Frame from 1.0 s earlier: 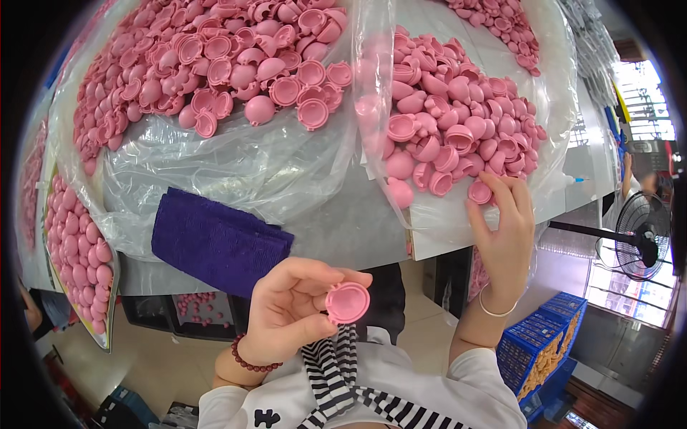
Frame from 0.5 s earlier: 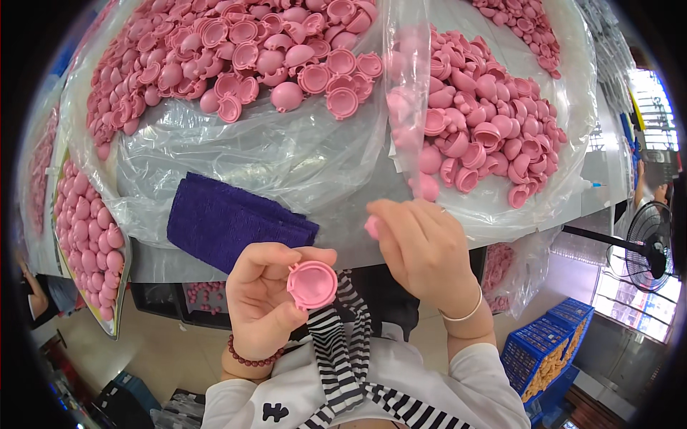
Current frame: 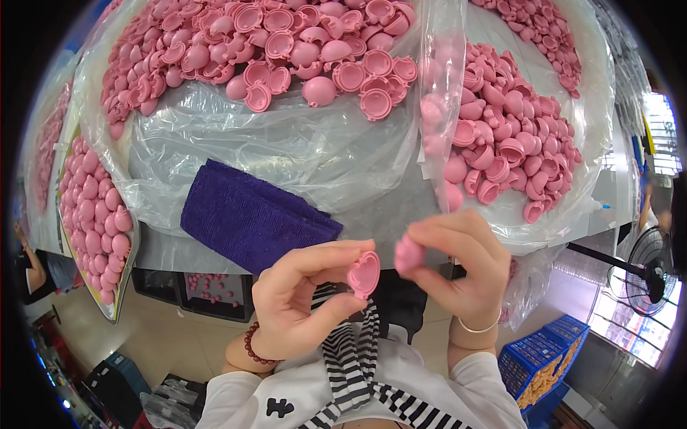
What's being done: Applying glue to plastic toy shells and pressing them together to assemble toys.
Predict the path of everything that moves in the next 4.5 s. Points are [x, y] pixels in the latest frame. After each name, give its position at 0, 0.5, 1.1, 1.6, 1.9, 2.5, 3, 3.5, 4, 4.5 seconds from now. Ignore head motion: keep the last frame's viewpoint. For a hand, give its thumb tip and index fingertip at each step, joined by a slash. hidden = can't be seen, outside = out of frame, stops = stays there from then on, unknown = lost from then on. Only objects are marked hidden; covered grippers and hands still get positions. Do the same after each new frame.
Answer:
pink plastic shell with tabs: [364, 275] [381, 284] [372, 299] [351, 296] [335, 306] [54, 215] hidden hidden hidden hidden
pink plastic shell cap: [408, 254] [396, 285] [382, 303] [351, 296] [335, 306] [54, 215] hidden hidden hidden hidden
glue bottle with blue nozzle: [589, 206] [589, 206] [589, 206] [590, 204] [602, 220] [572, 247] [556, 262] [553, 271] [511, 316] [479, 347]
pink plastic shell with tabs: hidden hidden hidden hidden hidden hidden hidden [113, 138] [376, 296] [389, 287]
left hand: [360, 301]/[353, 253] [387, 314]/[386, 262] [383, 339]/[384, 276] [309, 304]/[368, 280] [320, 331]/[346, 290] [59, 184]/[53, 176] [123, 125]/[111, 127] [119, 138]/[114, 119] [364, 316]/[364, 255] [374, 311]/[380, 263]
right hand: [412, 262]/[415, 230] [393, 299]/[405, 271] [514, 271]/[523, 265] [587, 205]/[590, 202] [602, 218]/[599, 210] [573, 246]/[574, 225] [557, 268]/[558, 235] [550, 277]/[554, 239] [503, 352]/[494, 261] [443, 392]/[453, 306]

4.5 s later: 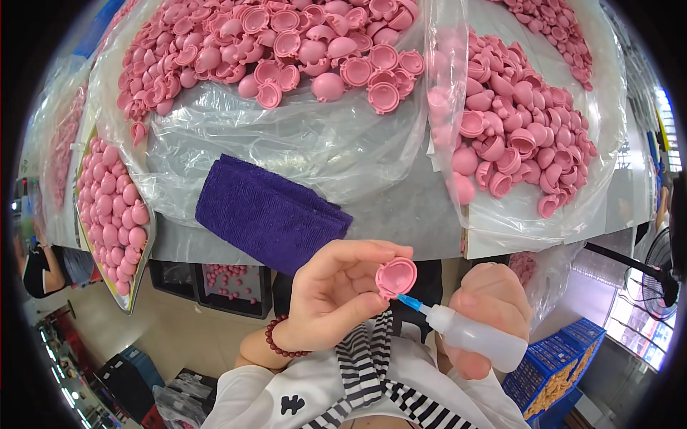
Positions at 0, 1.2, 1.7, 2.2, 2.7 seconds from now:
glue bottle with blue nozzle: [479, 338] [484, 319] [611, 215] [603, 205] [603, 205]
pink plastic shell with tabs: [396, 278] [390, 275] [390, 292] [391, 296] [392, 300]
pink plastic shell cap: [549, 205] [549, 205] [549, 205] [549, 205] [518, 212]
left hand: [380, 303]/[387, 253] [386, 301]/[384, 255] [366, 298]/[389, 256] [378, 335]/[387, 269] [381, 337]/[386, 274]
right hand: [445, 388]/[459, 298] [459, 377]/[466, 285] [607, 216]/[618, 215] [560, 208]/[576, 208] [524, 212]/[534, 198]

